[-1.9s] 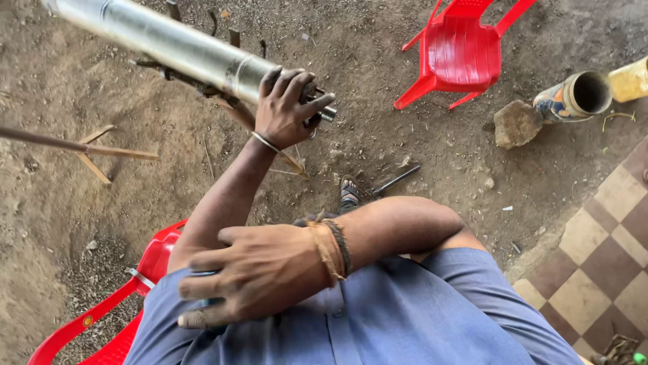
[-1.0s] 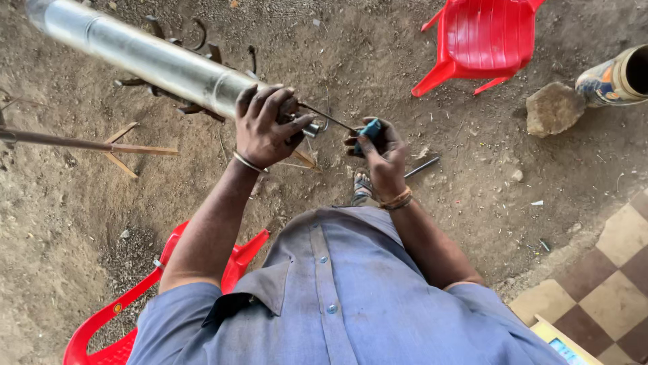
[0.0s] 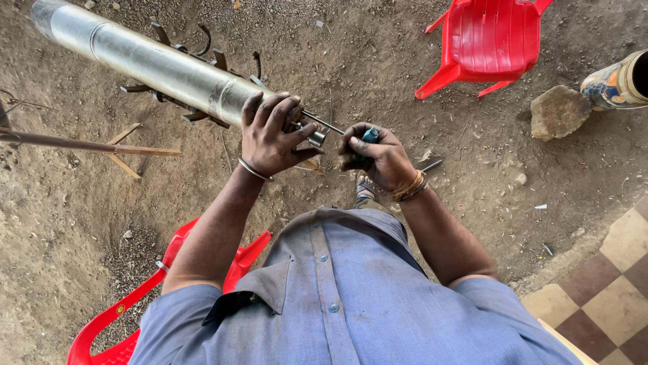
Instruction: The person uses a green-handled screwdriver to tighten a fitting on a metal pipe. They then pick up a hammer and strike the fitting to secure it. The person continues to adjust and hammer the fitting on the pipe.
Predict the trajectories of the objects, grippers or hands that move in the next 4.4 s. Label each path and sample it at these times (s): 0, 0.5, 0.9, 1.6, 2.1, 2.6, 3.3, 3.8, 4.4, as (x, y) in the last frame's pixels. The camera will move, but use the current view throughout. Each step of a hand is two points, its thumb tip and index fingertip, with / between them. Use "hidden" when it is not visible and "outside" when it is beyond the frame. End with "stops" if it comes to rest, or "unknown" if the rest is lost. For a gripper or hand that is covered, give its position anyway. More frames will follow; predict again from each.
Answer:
teal T-handle hex key: (369, 137) (371, 134) (373, 138) (371, 138) (371, 139) (353, 130) (373, 126) (371, 132) (383, 135)
left hand: (321, 151)/(315, 127) (330, 145)/(286, 98) (331, 146)/(295, 100) (331, 144)/(304, 97) (332, 144)/(308, 107) (327, 138)/(306, 107) (328, 135)/(310, 103) (333, 134)/(313, 99) (335, 130)/(315, 97)
right hand: (355, 139)/(348, 136) (346, 128)/(364, 150) (348, 136)/(358, 155) (350, 138)/(359, 151) (350, 137)/(361, 151) (348, 133)/(366, 141) (352, 127)/(366, 100) (336, 149)/(392, 89) (374, 124)/(363, 135)

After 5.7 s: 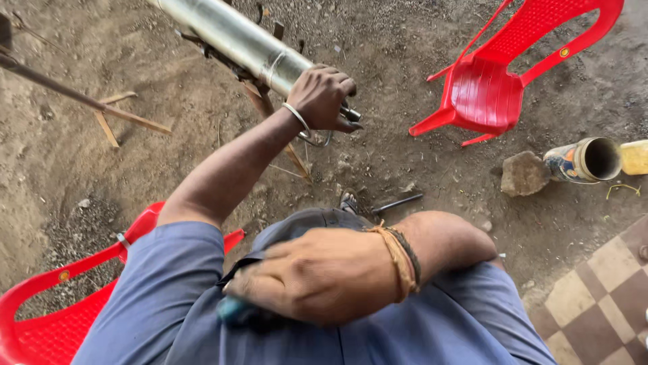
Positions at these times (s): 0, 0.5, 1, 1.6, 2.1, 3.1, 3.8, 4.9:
teal T-handle hex key: (235, 309) (255, 252) stops
green-handled screwdriver: hidden hidden hidden hidden (400, 196) (386, 111) (366, 108) (340, 164)
left hand: (361, 128)/(345, 95) (359, 130)/(343, 97) (362, 130)/(343, 96) (363, 132)/(346, 99) (356, 130)/(357, 117) (348, 133)/(350, 120) (347, 133)/(346, 119) (365, 138)/(352, 119)
right hand: (269, 310)/(230, 284) (287, 268)/(269, 256) (250, 275)/(261, 261) (270, 302)/(289, 281) (421, 198)/(428, 191) (402, 106)/(403, 102) (376, 91)/(372, 83) (325, 190)/(330, 172)

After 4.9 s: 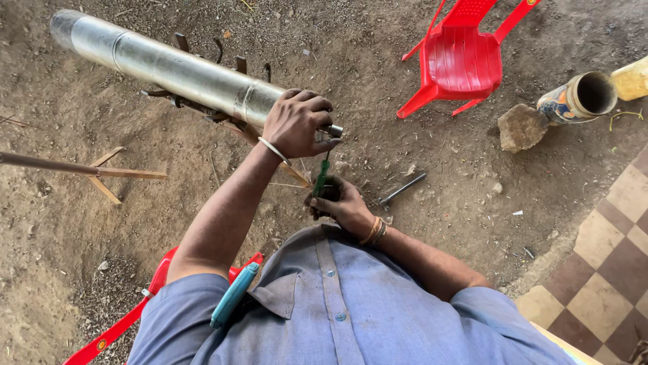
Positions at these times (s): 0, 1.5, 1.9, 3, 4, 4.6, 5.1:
green-handled screwdriver: (323, 172) (325, 170) (325, 145) (320, 144) (344, 82) (318, 162) (315, 163)
left hand: (340, 142)/(323, 126) (321, 147)/(321, 120) (320, 139)/(322, 115) (324, 139)/(319, 98) (290, 135)/(292, 88) (291, 135)/(300, 96) (293, 132)/(302, 92)
right hand: (314, 201)/(316, 182) (330, 167)/(316, 178) (324, 159)/(317, 148) (324, 163)/(316, 153) (332, 100)/(328, 87) (316, 145)/(311, 148) (321, 140)/(312, 150)

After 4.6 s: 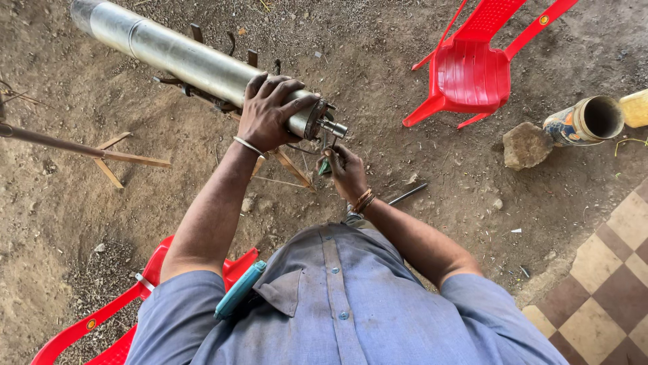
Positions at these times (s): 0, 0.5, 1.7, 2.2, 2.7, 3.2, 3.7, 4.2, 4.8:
green-handled screwdriver: (326, 164) (323, 165) outside outside outside outside stops
right hand: (326, 147)/(320, 150) (332, 142)/(322, 152) (438, 363)/outside outside outside outside outside outside outside

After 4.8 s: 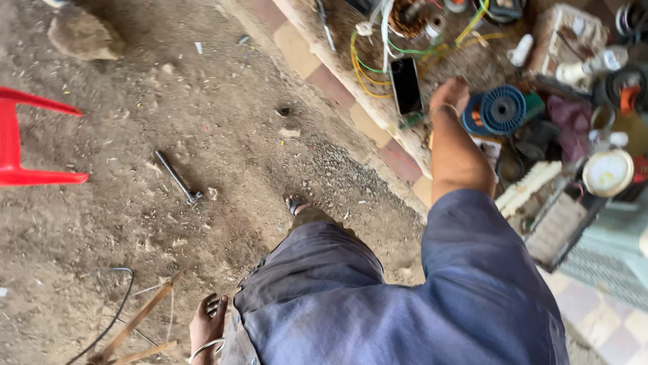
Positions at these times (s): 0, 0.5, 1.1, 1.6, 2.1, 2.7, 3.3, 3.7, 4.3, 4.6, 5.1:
ball-peen hammer: (177, 177) (177, 177) (177, 177) (177, 177) (177, 177) (177, 177) (177, 177) (177, 177) (177, 177) (158, 187) (108, 62)
small metal fitting: hidden hidden (82, 335) outside (6, 305) outside hidden hidden hidden hidden hidden
left hand: (228, 292)/(215, 288) (215, 296)/(204, 294) (77, 353)/(79, 338) outside (7, 307)/(9, 304) outside (41, 164)/(49, 166) (132, 122)/(135, 128) (135, 179)/(151, 172) (120, 181)/(127, 177) (115, 60)/(117, 65)
right hand: (439, 75)/(447, 75) (367, 71)/(367, 69) (86, 325)/(76, 317) outside/(46, 363) (3, 302)/(0, 299) outside (27, 64)/(38, 67) (60, 45)/(66, 48) (82, 68)/(71, 76) (71, 55)/(60, 66) (81, 61)/(83, 61)

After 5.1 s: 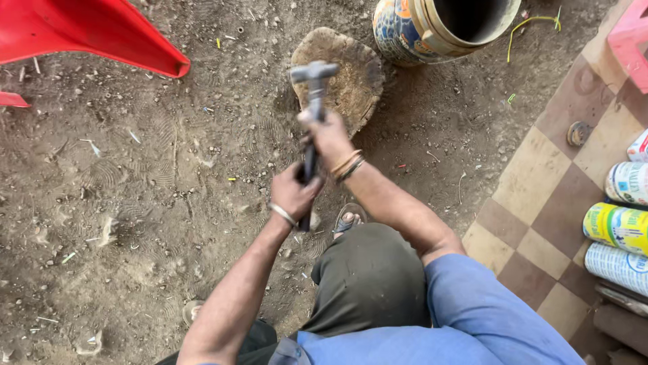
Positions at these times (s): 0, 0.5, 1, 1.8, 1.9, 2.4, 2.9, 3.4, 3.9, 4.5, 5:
ball-peen hammer: (313, 132) (412, 158) (392, 160) (381, 128) (374, 130) (375, 127) (367, 120) (378, 116) (365, 109) (340, 113) (194, 285)
left hand: (315, 178)/(309, 174) (327, 140)/(326, 136) (354, 123)/(355, 114) (286, 168)/(282, 168) (279, 175)/(276, 174) (271, 169)/(269, 170) (265, 175)/(263, 175) (263, 177)/(262, 177) (265, 177)/(264, 178) (270, 160)/(263, 157) (189, 320)/(187, 300)
right hand: (300, 118)/(302, 114) (407, 145)/(411, 145) (387, 147)/(391, 146) (380, 138)/(388, 142) (372, 137)/(384, 139) (372, 132)/(386, 135) (366, 127)/(381, 130) (375, 124)/(383, 126) (357, 121)/(364, 115) (325, 120)/(336, 113) (190, 321)/(197, 313)

